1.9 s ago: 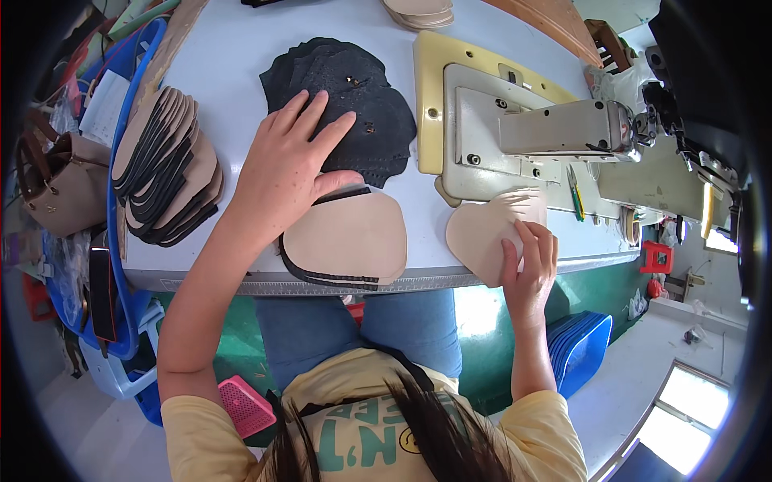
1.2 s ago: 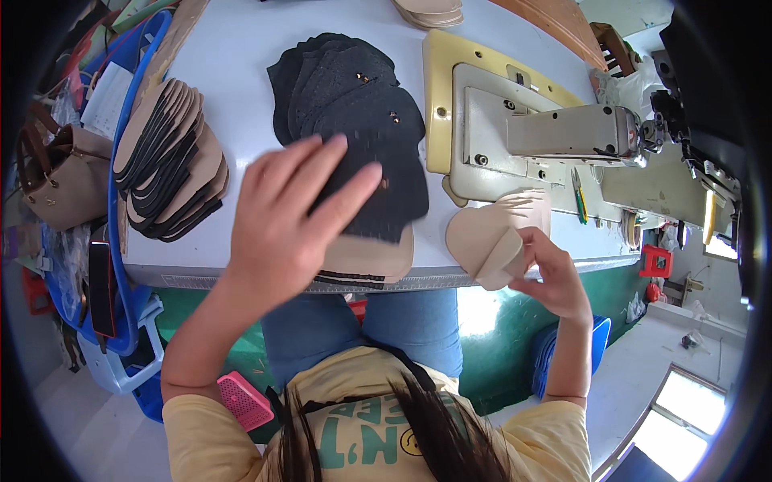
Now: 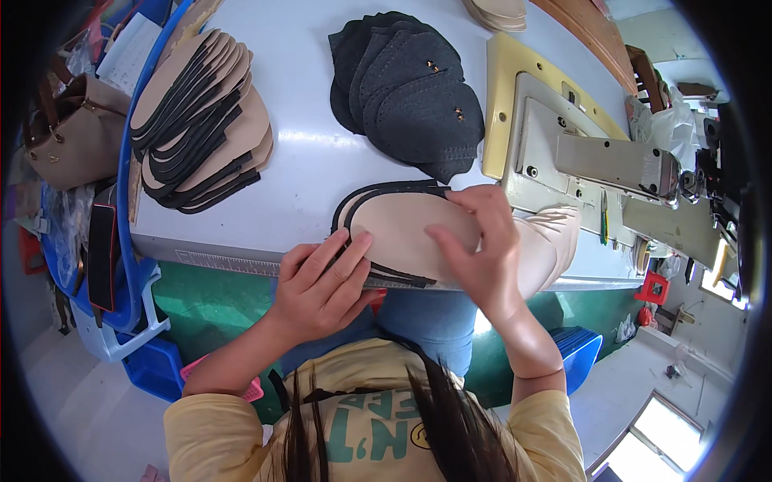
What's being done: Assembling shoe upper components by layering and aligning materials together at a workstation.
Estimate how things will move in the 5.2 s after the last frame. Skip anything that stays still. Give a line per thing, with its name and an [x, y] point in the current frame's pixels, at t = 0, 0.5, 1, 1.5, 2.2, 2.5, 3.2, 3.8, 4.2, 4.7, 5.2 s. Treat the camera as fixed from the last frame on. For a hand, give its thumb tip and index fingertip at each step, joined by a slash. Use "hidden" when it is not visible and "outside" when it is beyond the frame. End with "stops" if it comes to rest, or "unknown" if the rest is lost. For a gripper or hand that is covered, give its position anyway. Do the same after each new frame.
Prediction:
black leather upper with stud: [429, 120] [429, 120] [452, 122] [405, 224] hidden hidden hidden hidden hidden hidden hidden
black leather upper with stud: hidden hidden hidden [422, 131] [422, 131] [422, 131] [432, 123] [428, 217] [419, 226] [371, 224] [371, 224]
beige lining piece: hidden [517, 253] [516, 254] [524, 249] [416, 234] [414, 229] [414, 229] hidden hidden hidden hidden
beige lining piece: hidden hidden hidden hidden hidden hidden [508, 246] [508, 246] [503, 246] [508, 326] [444, 245]
left hand: [367, 289]/[358, 265] [428, 188]/[439, 152] [413, 150]/[445, 120] [360, 282]/[368, 258] [364, 282]/[369, 263] [355, 281]/[361, 264] [405, 152]/[427, 116] [395, 243]/[392, 227] [397, 290]/[390, 244] [369, 281]/[371, 259] [377, 286]/[379, 264]
right hand: [439, 225]/[452, 195] [535, 259]/[547, 247] [539, 261]/[543, 262] [559, 238]/[562, 225] [450, 208]/[444, 196] [473, 218]/[490, 194] [534, 257]/[543, 242] [532, 252]/[542, 239] [521, 255]/[534, 256] [531, 326]/[519, 323] [479, 239]/[477, 198]

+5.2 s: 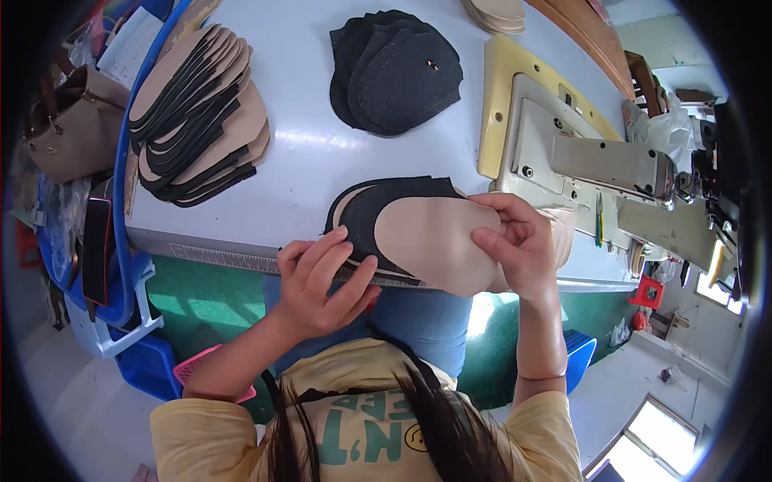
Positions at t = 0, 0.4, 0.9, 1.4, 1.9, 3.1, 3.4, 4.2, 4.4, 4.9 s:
black leather upper with stud: [408, 81] [408, 81] [408, 81] [408, 81] [408, 81] [406, 229] [352, 220] [352, 220] [352, 220] hidden
beige lining piece: [438, 243] [452, 239] [424, 236] [404, 224] [404, 224] hidden hidden hidden hidden hidden
beige lining piece: hidden hidden hidden hidden [500, 238] [517, 249] [505, 301] [425, 239] [425, 238] [420, 234]
left hand: [370, 284]/[373, 261] [369, 281]/[373, 262] [373, 281]/[371, 266] [374, 278]/[378, 253] [428, 193]/[436, 135] [389, 283]/[402, 245] [369, 279]/[376, 250] [370, 282]/[371, 261] stops
right hand: [474, 237]/[472, 197] [499, 218]/[498, 193] [463, 211]/[460, 184] [394, 304]/[395, 231] [511, 260]/[532, 238] [522, 253]/[539, 245] [533, 326]/[542, 323] [454, 215]/[455, 198] [454, 211]/[454, 198] [446, 212]/[453, 193]

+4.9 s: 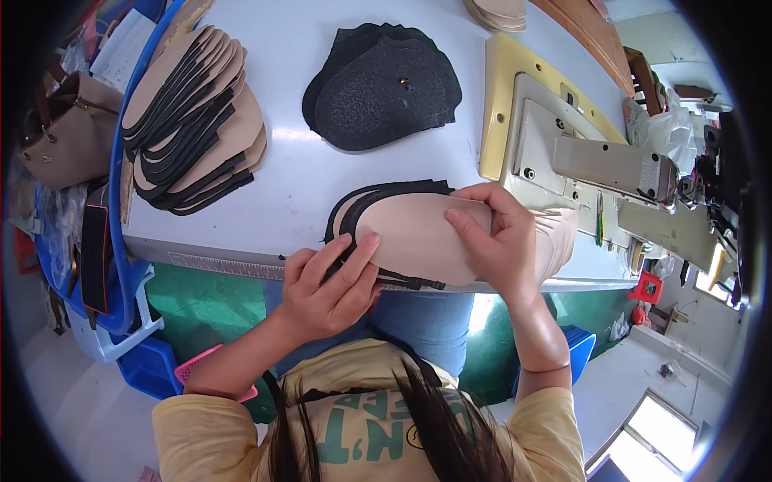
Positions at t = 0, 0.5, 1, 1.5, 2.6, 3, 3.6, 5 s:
black leather upper with stud: [380, 96] [380, 96] [390, 92] [385, 85] [352, 217] [352, 217] hidden hidden
black leather upper with stud: hidden hidden hidden hidden [390, 87] [390, 87] [390, 87] [423, 231]
beige lining piece: hidden [515, 252] [515, 252] [517, 249] [430, 234] [425, 233] [412, 225] hidden
left hand: [372, 283]/[369, 266] [378, 289]/[379, 249] [389, 133]/[392, 71] [373, 108]/[387, 71] [371, 290]/[374, 263] [375, 288]/[374, 264] [367, 284]/[376, 246] [376, 266]/[416, 232]
right hand: [448, 214]/[455, 195] [422, 318]/[436, 251] [526, 247]/[536, 227] [517, 250]/[536, 240] [465, 214]/[458, 195] [458, 217]/[458, 193] [428, 310]/[452, 227] [562, 240]/[559, 230]

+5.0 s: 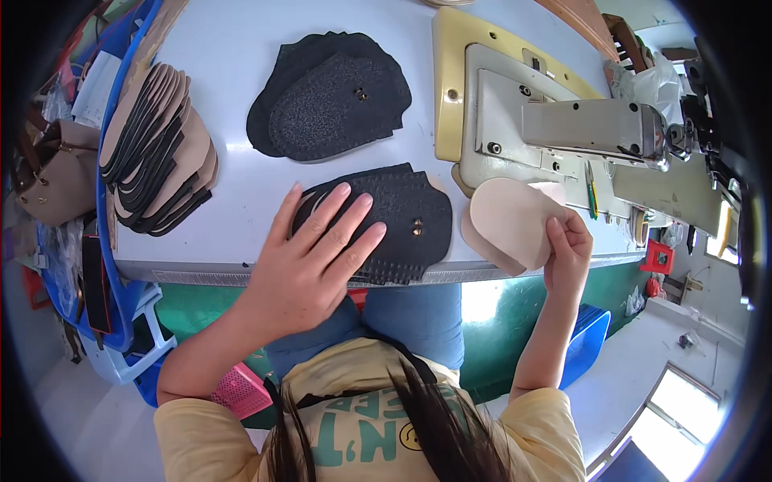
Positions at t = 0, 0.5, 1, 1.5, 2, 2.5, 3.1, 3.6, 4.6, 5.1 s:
black leather upper with stud: [386, 224] [329, 210] [329, 210] hidden hidden hidden hidden hidden hidden hidden
black leather upper with stud: [332, 106] [332, 106] [332, 106] [332, 106] [332, 106] [332, 106] [332, 106] [339, 102] [323, 212] [323, 212]
beige lining piece: [516, 221] [409, 237] [397, 230] [387, 219] [387, 219] [393, 214] [394, 200] [544, 203] [414, 222] [399, 221]
left hand: [342, 264]/[376, 226] [336, 284]/[349, 261] [338, 283]/[348, 266] [349, 278]/[350, 244] [384, 241]/[365, 178] [384, 236]/[368, 189] [377, 229]/[363, 196] [345, 165]/[332, 127] [352, 281]/[354, 259] [351, 281]/[356, 260]
right hand: [550, 218]/[545, 208] [458, 220]/[453, 202] [445, 215]/[444, 194] [401, 278]/[397, 223] [423, 205]/[420, 174] [423, 204]/[425, 174] [427, 210]/[440, 205] [576, 225]/[588, 224] [460, 210]/[464, 192] [445, 209]/[446, 193]

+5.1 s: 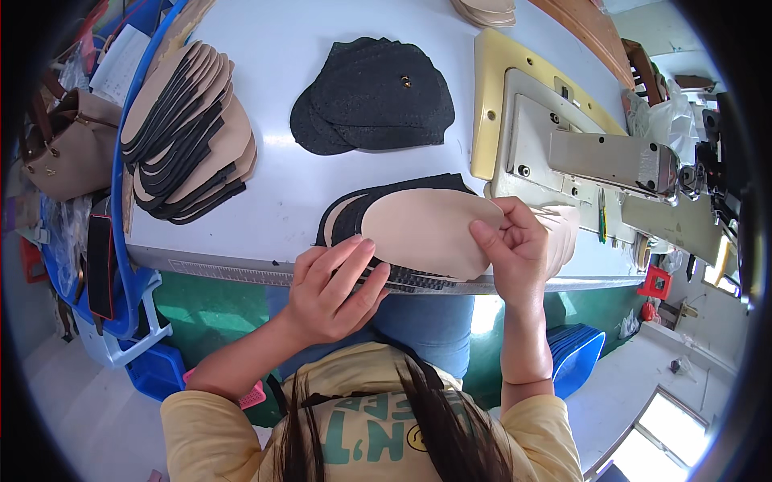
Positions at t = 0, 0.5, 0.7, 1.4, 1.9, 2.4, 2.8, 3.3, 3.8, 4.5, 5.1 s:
black leather upper with stud: [380, 89] [380, 89] [380, 89] [383, 86] [426, 228] [358, 214] [358, 214] hidden hidden hidden hidden
black leather upper with stud: hidden hidden hidden hidden [394, 104] [394, 104] [394, 104] [394, 104] [394, 104] [437, 230] [374, 214]
beige lining piece: hidden hidden hidden [511, 239] [527, 238] [441, 244] [434, 234] [421, 226] [421, 226] hidden hidden
beige lining piece: hidden hidden hidden hidden hidden hidden hidden hidden [528, 242] [530, 240] [460, 238]
left hand: [375, 286]/[385, 267] [381, 288]/[381, 263] [385, 285]/[390, 252] [378, 112]/[379, 67] [411, 252]/[451, 213] [383, 290]/[384, 260] [386, 290]/[387, 263] [387, 286]/[388, 256] [363, 196]/[375, 165] [401, 241]/[443, 216] [392, 300]/[393, 265]
right hand: [473, 224]/[475, 208] [465, 222]/[480, 188] [450, 241]/[488, 190] [532, 255]/[550, 229] [560, 241]/[563, 229] [488, 225]/[490, 208] [476, 218]/[476, 199] [426, 264]/[452, 205] [528, 260]/[545, 230] [539, 247]/[552, 244] [505, 223]/[507, 202]

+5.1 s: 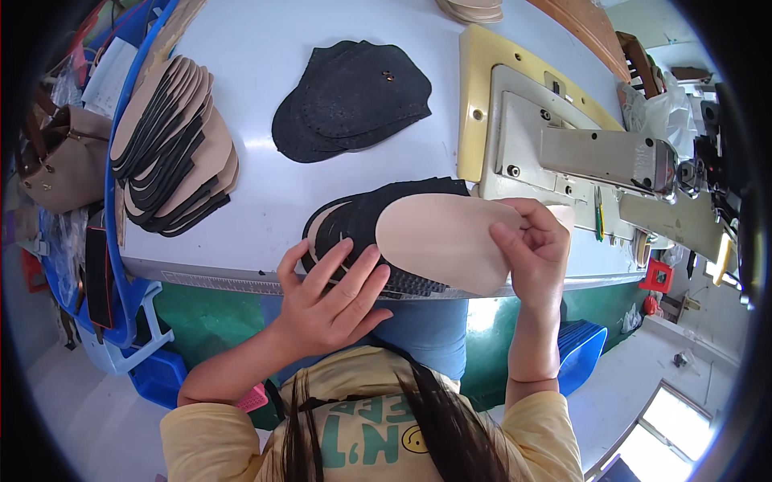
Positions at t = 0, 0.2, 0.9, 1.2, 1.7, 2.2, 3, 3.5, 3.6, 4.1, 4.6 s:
black leather upper with stud: [365, 90] [365, 90] [365, 90] [365, 90] [364, 86] [366, 90] [380, 212] hidden hidden hidden hidden
beige lining piece: [448, 242] [431, 240] [418, 229] [418, 229] [418, 229] [418, 229] hidden hidden hidden hidden hidden
beige lining piece: hidden hidden hidden [529, 244] [519, 239] [523, 237] [461, 234] [438, 230] [438, 228] [428, 222] [418, 218]
stack of layered black and beige pieces: [390, 237] [390, 237] [390, 237] [390, 237] [390, 237] [390, 237] [390, 237] [390, 237] [390, 237] [390, 237] [407, 249]
left hand: [382, 306]/[380, 271] [384, 306]/[384, 271] [385, 299]/[383, 263] [363, 286]/[370, 248] [362, 120]/[361, 71] [356, 128]/[376, 89] [376, 291]/[386, 261] [379, 292]/[385, 264] [379, 291]/[384, 263] [384, 293]/[395, 250] [353, 267]/[391, 222]
right hand: [495, 225]/[496, 203] [475, 223]/[475, 201] [426, 267]/[455, 213] [423, 311]/[448, 227] [538, 229]/[546, 211] [539, 234]/[553, 239] [510, 227]/[505, 209] [486, 218]/[478, 203] [485, 217]/[478, 202] [422, 279]/[451, 207] [419, 297]/[464, 220]

